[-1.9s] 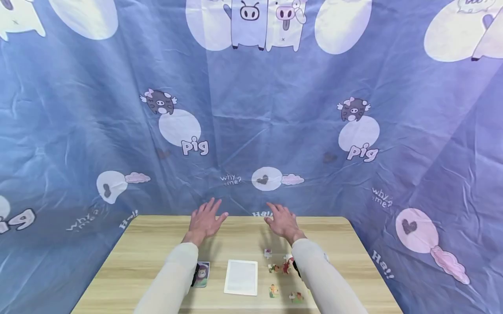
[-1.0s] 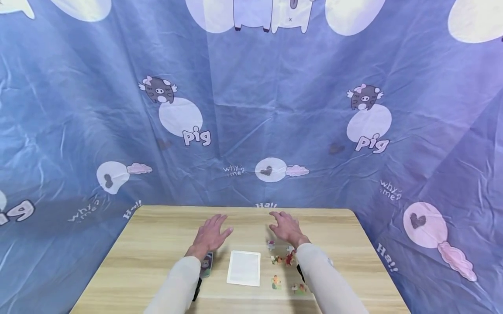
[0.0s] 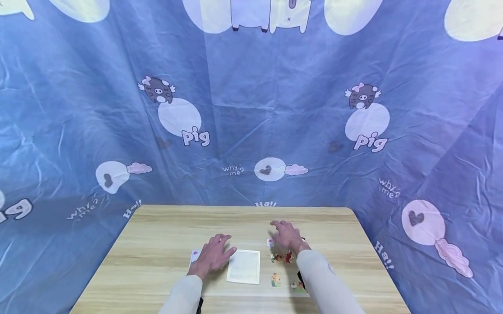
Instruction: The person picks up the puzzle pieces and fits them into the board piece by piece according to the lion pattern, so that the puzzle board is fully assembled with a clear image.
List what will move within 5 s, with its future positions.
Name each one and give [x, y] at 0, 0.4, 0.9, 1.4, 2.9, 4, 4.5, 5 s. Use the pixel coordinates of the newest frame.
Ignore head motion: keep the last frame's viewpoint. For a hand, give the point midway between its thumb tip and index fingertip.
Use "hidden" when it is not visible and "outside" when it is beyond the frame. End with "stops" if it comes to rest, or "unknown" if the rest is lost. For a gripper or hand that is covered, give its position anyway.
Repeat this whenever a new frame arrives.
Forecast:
pale puzzle piece with pink spot: [270, 243] [270, 243] [270, 243] [269, 240] [270, 241] [255, 244] [250, 249] [248, 250]
left hand: [237, 244] [238, 255] [240, 264] stops
right hand: [277, 230] [276, 238] [276, 242] [274, 243] [275, 243] [260, 242] [255, 247] [251, 250]

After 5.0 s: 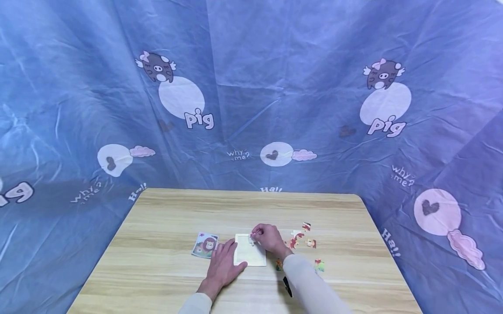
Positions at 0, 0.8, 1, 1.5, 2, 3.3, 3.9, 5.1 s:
pale puzzle piece with pink spot: [254, 238] [251, 239] [249, 239] [245, 239] stops
right hand: [257, 238] [253, 240] [251, 240] [248, 239] [246, 241] [251, 242] [263, 239] [290, 235]

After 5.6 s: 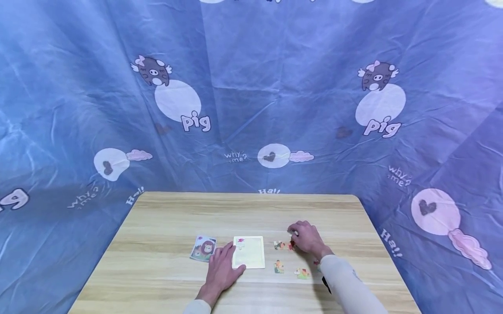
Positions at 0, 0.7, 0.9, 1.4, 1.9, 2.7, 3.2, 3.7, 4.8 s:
pale puzzle piece with red mane corner: [296, 234] [296, 234] [296, 234] [296, 233] [294, 233] [287, 232] [280, 234] [269, 236] [251, 242]
right hand: [295, 236] [301, 237] [302, 237] [303, 237] [302, 236] [295, 233] [287, 235] [277, 238] [257, 243]

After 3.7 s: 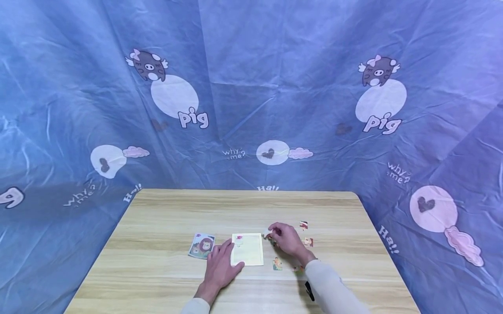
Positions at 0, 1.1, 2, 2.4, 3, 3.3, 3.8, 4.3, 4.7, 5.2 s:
pale puzzle piece with red mane corner: [267, 233] [249, 239] stops
right hand: [275, 235] [255, 240] [252, 241] [250, 241] [251, 242] [250, 242] [256, 238] [268, 234] [274, 230] [281, 229]

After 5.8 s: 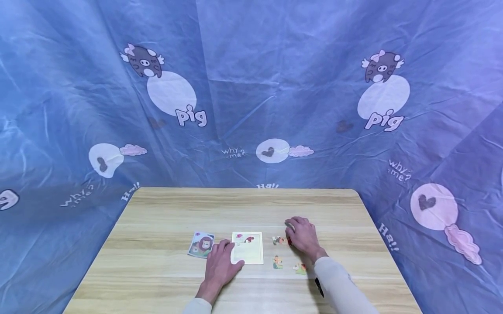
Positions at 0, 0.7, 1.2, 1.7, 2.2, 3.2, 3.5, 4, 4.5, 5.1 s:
puzzle piece with red mane and dark corner: [303, 223] [303, 223] [303, 223] [304, 223] [305, 223] [298, 224] [296, 226] [286, 229] [274, 233] [263, 236]
right hand: [291, 227] [305, 224] [307, 225] [311, 226] [311, 228] [306, 225] [305, 228] [294, 231] [281, 236] [270, 238]

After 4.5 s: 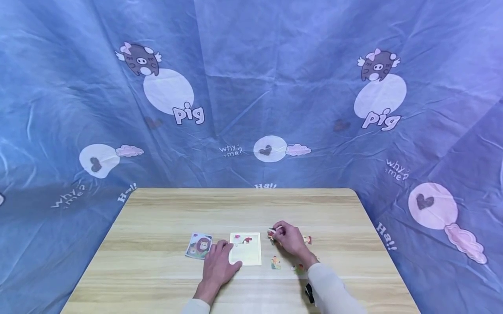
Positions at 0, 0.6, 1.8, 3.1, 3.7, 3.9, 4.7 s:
puzzle piece with red mane and dark corner: [271, 233] [260, 236] [254, 237] stops
right hand: [278, 235] [267, 237] [258, 240] [257, 240] [267, 238] [269, 239] [279, 242]

